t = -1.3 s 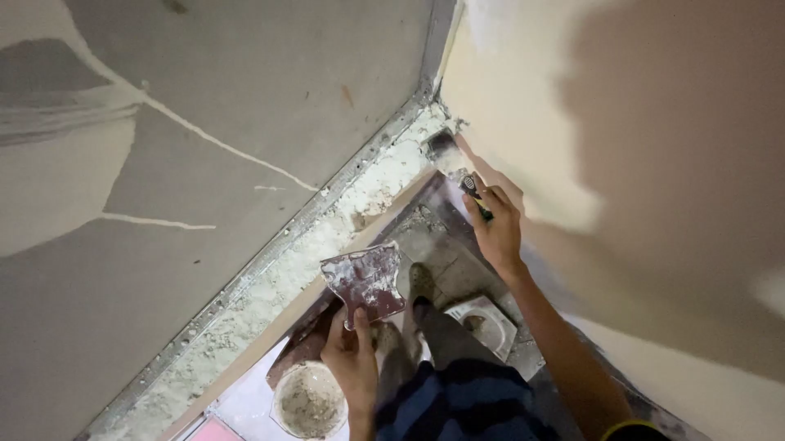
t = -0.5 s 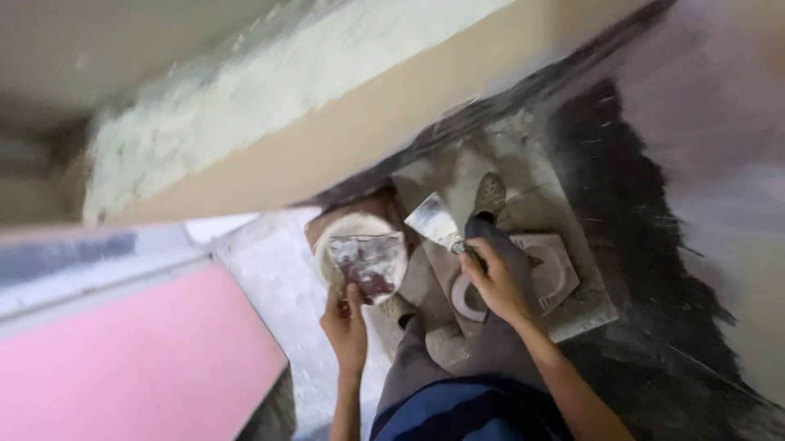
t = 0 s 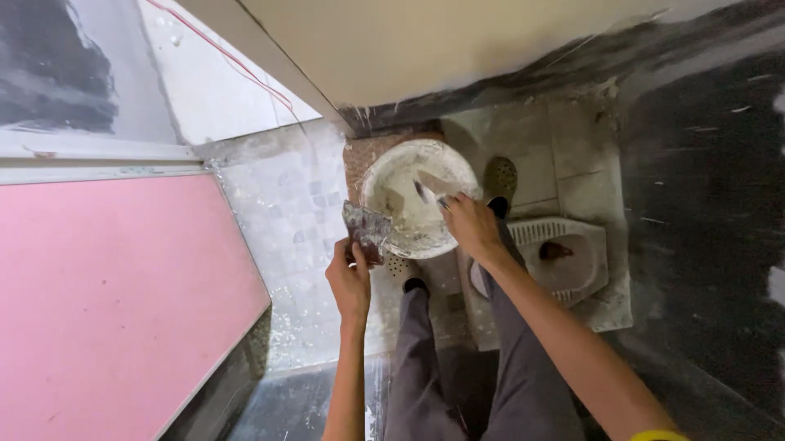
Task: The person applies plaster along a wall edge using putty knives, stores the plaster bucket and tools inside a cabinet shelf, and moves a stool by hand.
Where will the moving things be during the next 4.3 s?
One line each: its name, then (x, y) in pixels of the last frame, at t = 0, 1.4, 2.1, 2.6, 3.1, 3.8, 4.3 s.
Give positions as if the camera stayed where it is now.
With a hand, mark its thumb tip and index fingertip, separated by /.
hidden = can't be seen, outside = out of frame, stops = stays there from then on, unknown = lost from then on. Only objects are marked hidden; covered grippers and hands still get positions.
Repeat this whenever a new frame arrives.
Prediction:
putty knife with black and yellow handle: (442, 198) (429, 206) (424, 213) (414, 213) (421, 217) (543, 231) outside
wide maroon plaster scraper: (365, 233) (370, 219) (368, 220) (367, 218) (369, 218) (419, 218) (772, 94)
left hand: (357, 244)/(355, 241) (359, 230)/(357, 225) (357, 231)/(355, 227) (357, 229)/(355, 224) (358, 228)/(356, 224) (402, 236)/(397, 226) (759, 124)/(726, 113)
right hand: (444, 211)/(449, 204) (437, 216)/(438, 206) (432, 219)/(433, 209) (421, 222)/(422, 213) (429, 224)/(431, 215) (565, 246)/(540, 250) outside

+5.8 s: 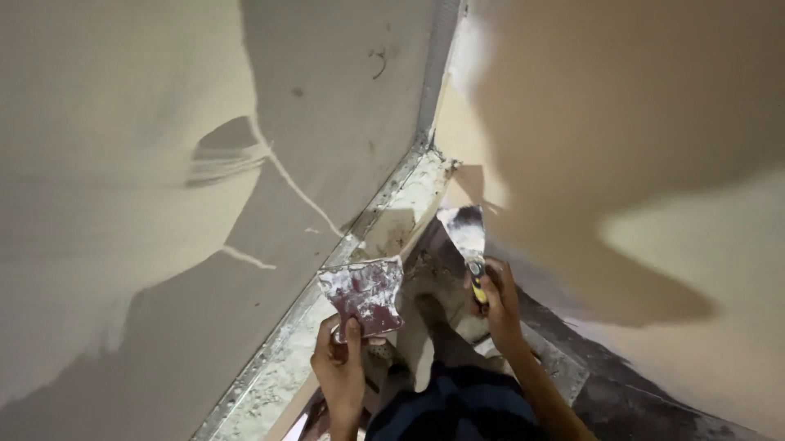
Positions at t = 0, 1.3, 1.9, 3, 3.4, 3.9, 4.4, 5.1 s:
putty knife with black and yellow handle: (473, 260) (450, 192) (454, 187) (474, 191) (467, 176) (473, 187) (466, 180) (472, 173)
wide maroon plaster scraper: (364, 296) (367, 267) (379, 259) (385, 251) (387, 247) (403, 218) (412, 205) (412, 191)
left hand: (355, 321)/(357, 316) (360, 292)/(361, 290) (371, 282)/(372, 282) (374, 271)/(375, 270) (377, 268)/(379, 270) (399, 237)/(396, 235) (405, 218)/(397, 211) (404, 211)/(394, 193)
right hand: (486, 276)/(477, 264) (457, 207)/(459, 188) (457, 205)/(461, 184) (474, 206)/(483, 194) (471, 190)/(477, 176) (476, 201)/(483, 196) (473, 199)/(475, 179) (475, 186)/(479, 166)

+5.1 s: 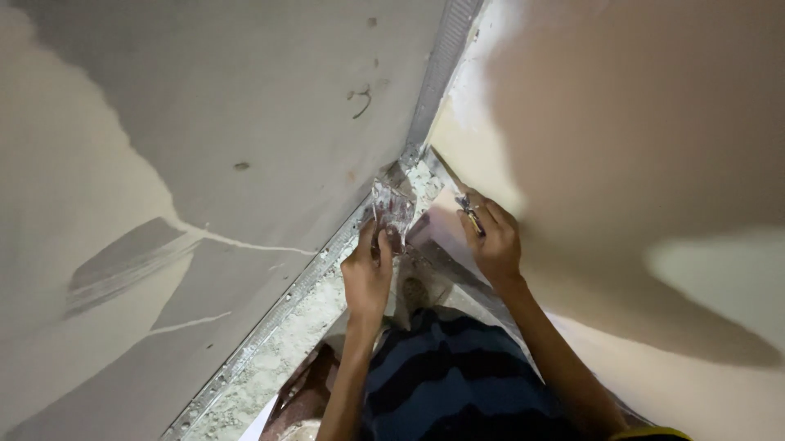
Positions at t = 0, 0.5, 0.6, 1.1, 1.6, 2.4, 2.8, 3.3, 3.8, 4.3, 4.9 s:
putty knife with black and yellow handle: (460, 198) (462, 203) (461, 200) (460, 198) (464, 200) (457, 195) (463, 194) (461, 197) (483, 219) (462, 204) (467, 283)
wide maroon plaster scraper: (392, 213) (397, 211) (397, 212) (397, 219) (395, 216) (398, 214) (398, 217) (398, 217) (391, 233) (398, 256) (403, 303)
left hand: (382, 234)/(372, 213) (384, 234)/(376, 216) (384, 234)/(377, 214) (385, 238)/(377, 218) (382, 235)/(375, 217) (384, 234)/(377, 215) (385, 237)/(378, 218) (385, 238)/(377, 219) (379, 252)/(371, 234) (387, 278)/(376, 263) (398, 327)/(385, 316)
right hand: (462, 213)/(468, 192) (465, 219)/(471, 198) (464, 217)/(468, 195) (463, 216)/(470, 195) (466, 216)/(473, 194) (461, 213)/(466, 192) (467, 208)/(474, 190) (463, 214)/(467, 197) (485, 235)/(497, 219) (465, 218)/(473, 200) (477, 301)/(479, 282)

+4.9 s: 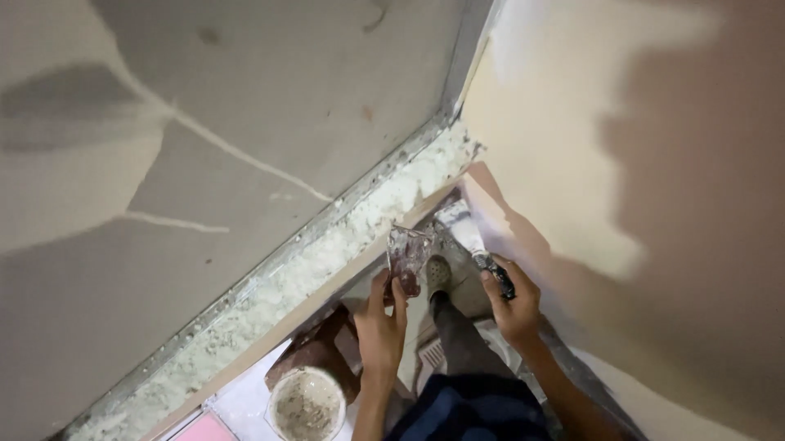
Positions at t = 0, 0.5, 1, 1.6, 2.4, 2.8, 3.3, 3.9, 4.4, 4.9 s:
putty knife with black and yellow handle: (478, 254) (385, 368) (325, 412) (333, 388) (329, 398) (327, 397) (331, 406) (344, 404) (392, 363) (465, 286)
wide maroon plaster scraper: (407, 260) (327, 392) outside (288, 434) (289, 432) (289, 433) (293, 430) outside (326, 373) (391, 277)
left hand: (397, 282)/(387, 269) (326, 416)/(314, 402) outside outside/(282, 440) outside/(284, 439) outside/(284, 438) (289, 440)/(287, 437) outside (319, 391)/(317, 380) (377, 292)/(377, 284)
right hand: (485, 273)/(491, 256) (388, 386)/(391, 371) (329, 419)/(334, 405) (340, 395)/(341, 385) (336, 403)/(337, 396) (332, 401)/(332, 391) (338, 410)/(335, 399) (352, 409)/(354, 405) (403, 373)/(398, 366) (471, 312)/(479, 286)

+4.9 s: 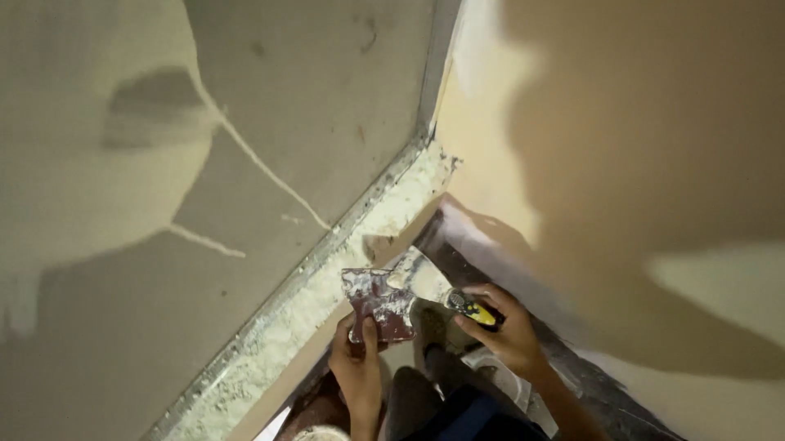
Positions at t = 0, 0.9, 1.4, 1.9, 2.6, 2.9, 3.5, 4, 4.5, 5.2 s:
putty knife with black and yellow handle: (449, 296) (472, 227) (474, 173) (470, 166) (469, 167) (469, 168) (473, 200) (478, 215) (470, 206) (461, 223)
wide maroon plaster scraper: (379, 304) (404, 220) (407, 199) (410, 194) (409, 192) (411, 185) (402, 211) (410, 214) (398, 212) (408, 207)
left hand: (368, 320)/(366, 314) (394, 231)/(394, 224) (395, 208)/(393, 207) (398, 203)/(393, 200) (398, 202)/(396, 200) (399, 195)/(396, 194) (388, 222)/(383, 220) (387, 219)/(391, 217) (375, 221)/(382, 219) (400, 223)/(391, 214)
right hand: (459, 320)/(462, 294) (479, 237)/(486, 230) (482, 180)/(478, 186) (474, 183)/(474, 167) (473, 180)/(474, 169) (473, 181)/(473, 174) (475, 225)/(483, 194) (485, 233)/(484, 203) (479, 217)/(468, 193) (455, 247)/(465, 220)

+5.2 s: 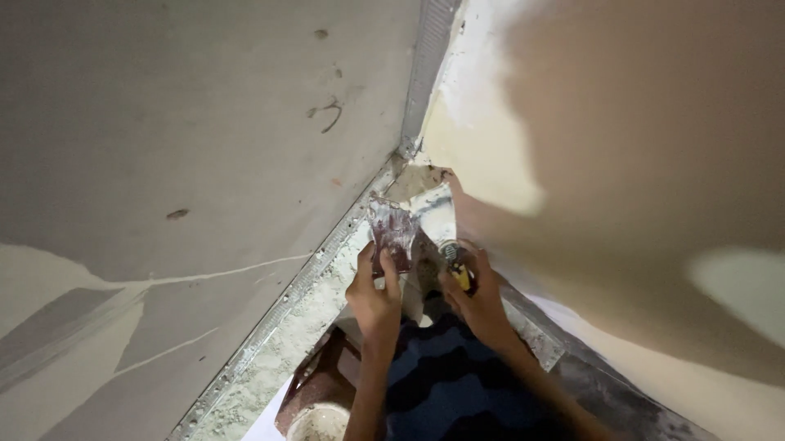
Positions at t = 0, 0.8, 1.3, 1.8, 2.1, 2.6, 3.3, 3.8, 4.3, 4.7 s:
putty knife with black and yellow handle: (449, 247) (440, 232) (437, 215) (443, 197) (453, 179) (472, 228) (448, 202) (454, 199) (462, 193) (455, 193)
wide maroon plaster scraper: (392, 235) (380, 233) (368, 247) (383, 243) (385, 240) (384, 230) (383, 228) (391, 214) stops
left hand: (385, 254)/(374, 242) (378, 257)/(367, 242) (361, 266)/(353, 253) (372, 262)/(363, 248) (374, 258)/(365, 247) (374, 250)/(363, 239) (375, 248)/(366, 240) (384, 231)/(376, 225) stops
right hand: (443, 276)/(453, 243) (450, 252)/(445, 237) (455, 226)/(443, 236) (470, 206)/(450, 204) (493, 191)/(463, 186) (485, 250)/(473, 237) (457, 225)/(452, 189) (461, 219)/(457, 189) (469, 216)/(467, 178) (461, 215)/(458, 178)

